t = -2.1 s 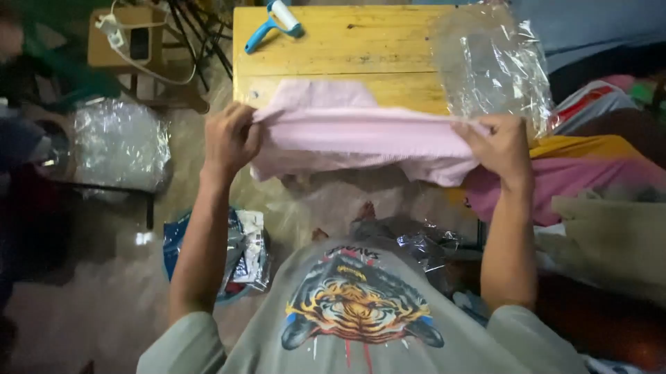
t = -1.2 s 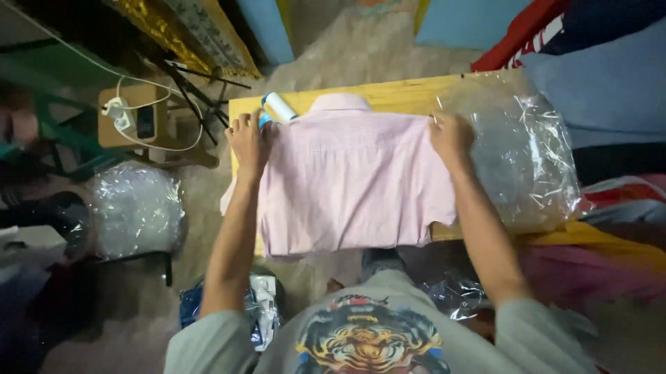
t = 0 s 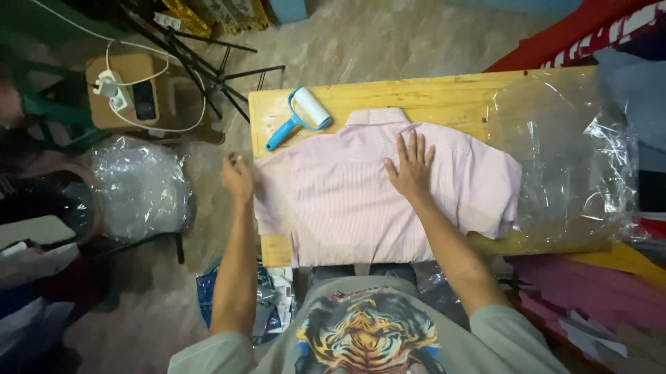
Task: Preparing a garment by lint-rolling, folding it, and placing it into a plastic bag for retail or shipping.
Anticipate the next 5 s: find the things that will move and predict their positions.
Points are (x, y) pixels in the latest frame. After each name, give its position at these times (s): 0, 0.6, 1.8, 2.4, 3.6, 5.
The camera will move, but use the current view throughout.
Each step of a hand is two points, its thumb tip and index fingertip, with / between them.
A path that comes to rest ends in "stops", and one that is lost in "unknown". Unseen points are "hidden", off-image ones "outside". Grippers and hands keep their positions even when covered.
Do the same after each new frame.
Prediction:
pink short-sleeved shirt: (369, 192) (363, 193) (396, 189) (390, 192) (363, 190) (372, 193)
blue-handled lint roller: (301, 115) (283, 113) (304, 112) (304, 112) (294, 115) (567, 140)
left hand: (238, 157)/(231, 152) (278, 126)/(263, 120) (322, 174)/(307, 153) (379, 179)/(364, 157) (281, 140)/(268, 124) (542, 169)/(547, 148)
right hand: (385, 159)/(399, 134) (367, 157)/(378, 131) (533, 136)/(532, 112) (491, 207)/(495, 191) (447, 213)/(453, 208) (463, 209)/(477, 194)

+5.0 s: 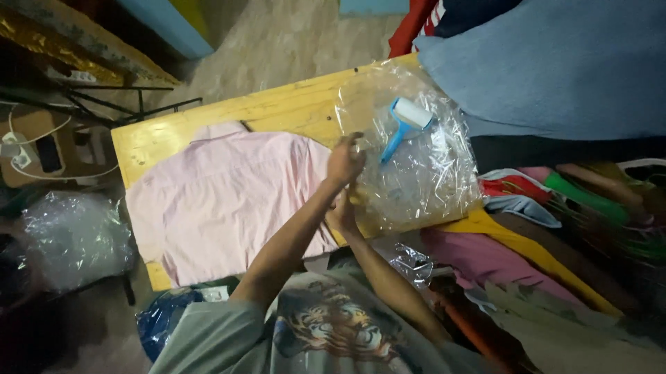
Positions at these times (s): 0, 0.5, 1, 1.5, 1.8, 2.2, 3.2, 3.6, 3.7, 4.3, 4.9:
pink short-sleeved shirt: (234, 203) (236, 202) (232, 200) (218, 175) (220, 179) (216, 172) (224, 180) (216, 190) (210, 190) stops
left hand: (363, 153)/(362, 134) (241, 181)/(223, 165) (205, 167)/(187, 153) (187, 124)/(170, 109) (204, 132)/(182, 113) (234, 138)/(215, 121) (234, 119)/(238, 117) (220, 119)/(223, 124) (218, 119)/(220, 125) (182, 114)/(188, 121) (197, 132)/(190, 114)
right hand: (320, 202)/(336, 186) (314, 183)/(319, 188) (288, 194)/(325, 174) (328, 134)/(339, 132) (333, 126)/(341, 129) (315, 128)/(325, 125) (313, 230)/(319, 225) (311, 236)/(314, 233) (296, 237)/(306, 230) (308, 272)/(310, 261) (288, 256)/(295, 255)

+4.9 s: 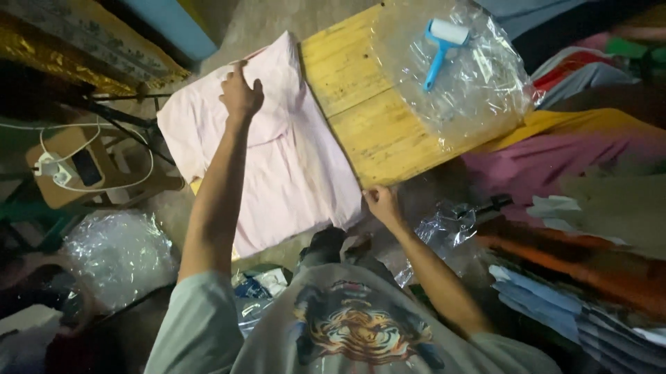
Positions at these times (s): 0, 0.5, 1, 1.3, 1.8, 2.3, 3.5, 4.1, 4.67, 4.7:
pink short-sleeved shirt: (271, 151) (268, 153) (282, 148) (291, 141) (287, 137) (283, 139) (285, 144) (285, 144) (283, 138) (283, 138)
left hand: (256, 81)/(247, 64) (284, 39)/(275, 27) (292, 10)/(287, 10) (308, 9)/(298, 2) (326, 23)/(305, 13) (335, 117)/(318, 88) (370, 229)/(356, 217) (292, 139)/(281, 133) (277, 111)/(249, 106) (276, 111)/(249, 107)
right hand: (362, 192)/(367, 192) (346, 172)/(354, 182) (376, 155)/(381, 164) (374, 155)/(384, 160) (379, 168)/(386, 168) (392, 198)/(396, 183) (407, 218)/(409, 210) (346, 130)/(343, 119) (331, 131)/(338, 108) (331, 131)/(338, 108)

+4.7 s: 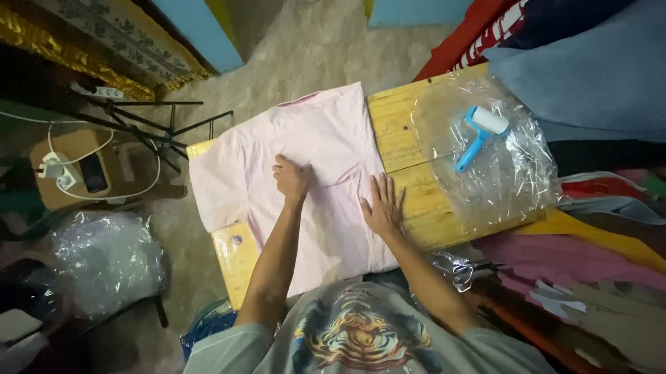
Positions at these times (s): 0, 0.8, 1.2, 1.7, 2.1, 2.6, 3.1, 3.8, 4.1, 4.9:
pink short-sleeved shirt: (307, 187) (315, 187) (316, 189) stops
left hand: (308, 166)/(282, 158) (314, 170)/(291, 169) (311, 177)/(304, 177) (344, 175)/(336, 163) (359, 173)/(347, 163) (396, 166)/(385, 158) (363, 180)/(349, 178) (366, 181)/(373, 185) (364, 185)/(370, 196) (359, 115)/(361, 106)
right hand: (361, 199)/(372, 176) (373, 205)/(384, 183) (377, 206)/(388, 183) (314, 155)/(322, 126) (338, 123)/(337, 121) (368, 113)/(370, 112) (364, 110)/(364, 101) (335, 116)/(335, 114) (338, 116)/(338, 111) (376, 161)/(380, 155)

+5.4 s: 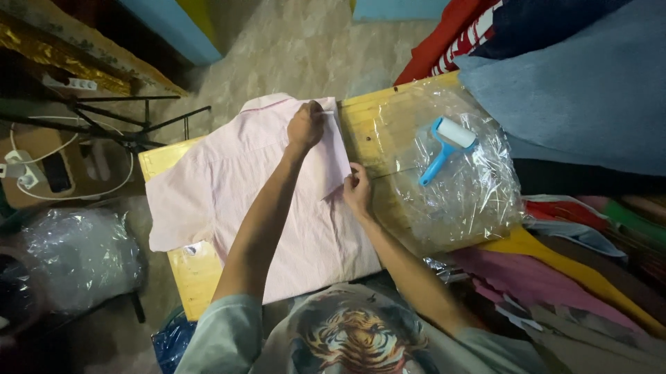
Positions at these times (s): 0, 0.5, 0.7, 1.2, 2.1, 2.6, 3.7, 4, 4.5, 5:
pink short-sleeved shirt: (281, 199) (277, 199) (277, 199) (279, 197) (276, 200) (280, 199) (297, 192) (297, 192) (304, 188) (304, 195)
left hand: (322, 116)/(320, 112) (307, 125)/(299, 109) (296, 134)/(287, 119) (290, 130)/(289, 127) (325, 138)/(328, 114) (333, 137)/(326, 108) (298, 221)/(283, 200) (225, 230)/(210, 217) (175, 222)/(155, 224) (166, 216)/(153, 214)
right hand: (350, 178)/(351, 165) (338, 168)/(351, 168) (337, 170)/(356, 165) (324, 184)/(356, 175) (334, 181)/(358, 163) (320, 187)/(333, 163) (331, 174)/(336, 146) (304, 211)/(307, 209) (237, 325)/(262, 303) (251, 302)/(250, 306)

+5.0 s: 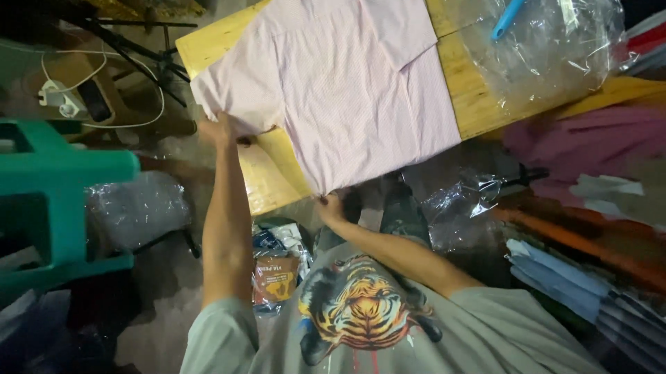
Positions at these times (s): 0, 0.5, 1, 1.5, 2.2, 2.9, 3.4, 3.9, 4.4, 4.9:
pink short-sleeved shirt: (354, 88) (361, 95) (377, 95) (372, 77) (376, 68) (372, 76) (372, 66) (378, 63) (379, 63) (384, 66)
left hand: (220, 108)/(206, 109) (236, 71)/(233, 74) (304, 16)/outside outside outside unknown
right hand: (315, 196)/(314, 202) (350, 202)/(351, 195) (376, 215)/(380, 220) (386, 201)/(390, 207) (381, 191)/(391, 197) (380, 197)/(395, 195) (378, 179)/(395, 185) (376, 179)/(395, 182) (376, 181)/(394, 184) (383, 186)/(396, 190)

